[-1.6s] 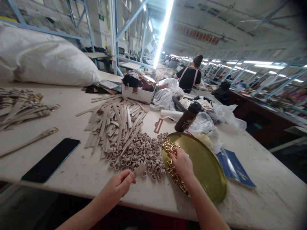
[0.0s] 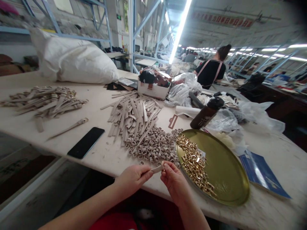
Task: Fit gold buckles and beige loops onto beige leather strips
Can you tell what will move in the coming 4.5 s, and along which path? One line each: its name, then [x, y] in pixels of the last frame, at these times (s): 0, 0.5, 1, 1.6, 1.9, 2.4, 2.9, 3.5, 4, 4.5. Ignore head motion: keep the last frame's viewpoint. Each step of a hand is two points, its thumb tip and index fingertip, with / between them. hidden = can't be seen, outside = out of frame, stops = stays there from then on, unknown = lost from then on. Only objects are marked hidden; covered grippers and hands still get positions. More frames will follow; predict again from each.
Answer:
beige leather strip: [154, 171] [153, 169] [155, 171] [155, 174] [156, 174] [156, 175] [159, 173] [154, 173] [153, 169] [152, 164]
gold buckle: [163, 166] [160, 167] [152, 173] [151, 178] [151, 174] [151, 177] [152, 173] [144, 173] hidden hidden
left hand: [153, 173]/[148, 182] [155, 171]/[151, 179] [151, 175]/[151, 181] [150, 181]/[150, 182] [153, 179]/[150, 183] [154, 179]/[152, 186] [156, 180]/[150, 185] [155, 175]/[153, 172] [154, 170]/[149, 175] [153, 167]/[149, 173]
right hand: [165, 165]/[164, 163] [162, 169]/[162, 165] [155, 174]/[155, 171] [153, 177]/[153, 175] [153, 178]/[153, 177] [158, 175]/[155, 180] [155, 175]/[158, 179] [156, 175]/[152, 179] [185, 143]/[183, 143] [173, 140]/[174, 141]

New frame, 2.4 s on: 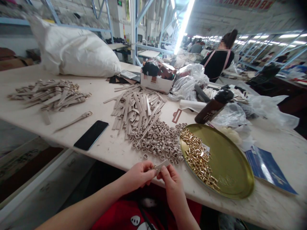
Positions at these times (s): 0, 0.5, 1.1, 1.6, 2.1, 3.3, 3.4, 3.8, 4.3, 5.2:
beige leather strip: [160, 167] [162, 166] [158, 165] [157, 161] [155, 157] [151, 161] [149, 161] [150, 163] [149, 170] [149, 179]
gold buckle: [155, 169] [155, 166] [148, 166] hidden hidden hidden [153, 160] [152, 159] [159, 168] [159, 177]
beige loop: hidden hidden hidden hidden [176, 136] [157, 160] [156, 160] [156, 165] [156, 170] [151, 180]
left hand: [158, 171]/[156, 177] [160, 171]/[154, 177] [159, 167]/[156, 165] [158, 162]/[153, 167] [157, 160]/[153, 165] [153, 164]/[156, 160] [152, 163]/[155, 158] [153, 165]/[152, 159] [154, 174]/[150, 172] [151, 182]/[151, 180]
right hand: [162, 167]/[159, 172] [159, 167]/[161, 171] [160, 167]/[156, 171] [190, 137]/[187, 137] [177, 134]/[178, 135] [157, 158]/[159, 158] [157, 159]/[159, 159] [159, 161]/[155, 162] [158, 170]/[155, 171] [154, 178]/[152, 180]

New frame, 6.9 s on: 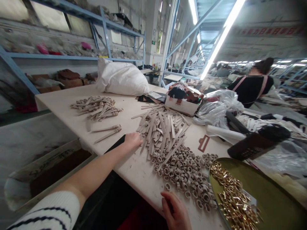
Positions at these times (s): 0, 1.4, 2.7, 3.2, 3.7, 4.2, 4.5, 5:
beige leather strip: hidden [157, 212] [167, 198] [174, 224] [167, 222] outside [179, 217] [185, 209]
beige loop: hidden [187, 195] [189, 215] [195, 212] [197, 210] [198, 214] [188, 213] [183, 210]
left hand: [143, 140]/[139, 141] [170, 204]/[175, 200] [175, 205]/[174, 195] outside outside outside [180, 222]/outside [186, 214]/[184, 203]
right hand: [164, 200]/[160, 195] [189, 198]/[187, 195] [192, 210]/[190, 210] [199, 207]/[195, 204] [200, 212]/[198, 200] [201, 215]/[197, 206] [190, 218]/[187, 208] [185, 216]/[189, 197]

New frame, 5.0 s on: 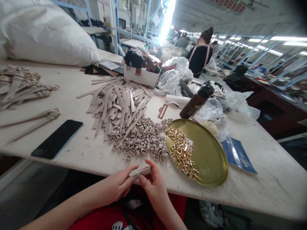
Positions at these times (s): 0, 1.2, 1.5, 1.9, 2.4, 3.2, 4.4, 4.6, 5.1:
beige leather strip: [139, 172] [137, 171] [127, 173] [134, 161] [134, 179] [134, 179] [114, 167] [113, 165] [129, 167]
gold buckle: hidden [169, 147] [143, 164] [147, 161] [142, 174] [131, 181] hidden hidden hidden
beige loop: hidden hidden hidden hidden hidden hidden [127, 162] [125, 158] [136, 164]
left hand: [138, 176]/[140, 168] [137, 174]/[135, 181] [141, 161]/[138, 166] [135, 163]/[135, 171] [133, 181]/[134, 186] [136, 181]/[133, 187] [115, 170]/[114, 176] [113, 165]/[111, 171] [131, 168]/[128, 177]
right hand: [139, 177]/[144, 161] [168, 151]/[166, 143] [143, 165]/[144, 158] [147, 162]/[147, 157] [145, 171]/[145, 166] [140, 176]/[138, 181] [129, 164]/[126, 166] [126, 160]/[125, 163] [135, 165]/[136, 163]

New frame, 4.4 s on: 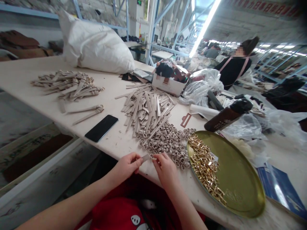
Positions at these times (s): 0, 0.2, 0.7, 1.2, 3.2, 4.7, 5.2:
beige leather strip: [143, 159] [142, 155] [159, 160] [161, 171] [159, 183] [154, 164] [154, 164]
beige loop: hidden hidden hidden hidden [158, 189] [161, 166] [161, 166]
gold buckle: hidden hidden hidden [156, 169] hidden [171, 168] [171, 168]
beige loop: [153, 158] [151, 155] [163, 162] [161, 170] hidden [167, 167] [167, 167]
beige leather strip: hidden hidden hidden hidden hidden [163, 175] [154, 183]
left hand: [145, 161]/[142, 167] [142, 157]/[140, 163] [158, 164]/[153, 171] [155, 172]/[159, 168] [159, 190]/[162, 177] [146, 178]/[144, 179] [151, 159]/[152, 158]
right hand: [155, 160]/[152, 161] [152, 156]/[151, 159] [162, 162]/[161, 161] [161, 170]/[161, 169] unknown

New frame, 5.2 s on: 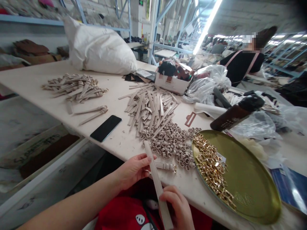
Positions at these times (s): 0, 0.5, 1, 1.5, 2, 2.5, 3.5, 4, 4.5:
beige leather strip: [157, 183] [152, 176] [138, 174] [138, 184] [145, 177] [162, 166] [165, 172] [169, 171] [168, 165]
beige loop: hidden hidden hidden [169, 155] [167, 159] [166, 166] hidden hidden hidden
gold buckle: hidden hidden hidden hidden hidden hidden [202, 151] [185, 159] [174, 161]
left hand: [153, 158]/[155, 158] [154, 156]/[155, 157] [149, 153]/[151, 157] [154, 166]/[155, 170] [158, 166]/[159, 172] [165, 166]/[165, 167] [166, 173]/[160, 179] [171, 171]/[166, 177] [170, 166]/[167, 174]
right hand: [162, 209]/[161, 203] [162, 190]/[156, 183] [176, 165]/[174, 162] [173, 157]/[171, 156] [167, 160]/[168, 163] [165, 169]/[167, 168] [205, 156]/[203, 156] [187, 160]/[185, 158] [174, 162]/[174, 160]

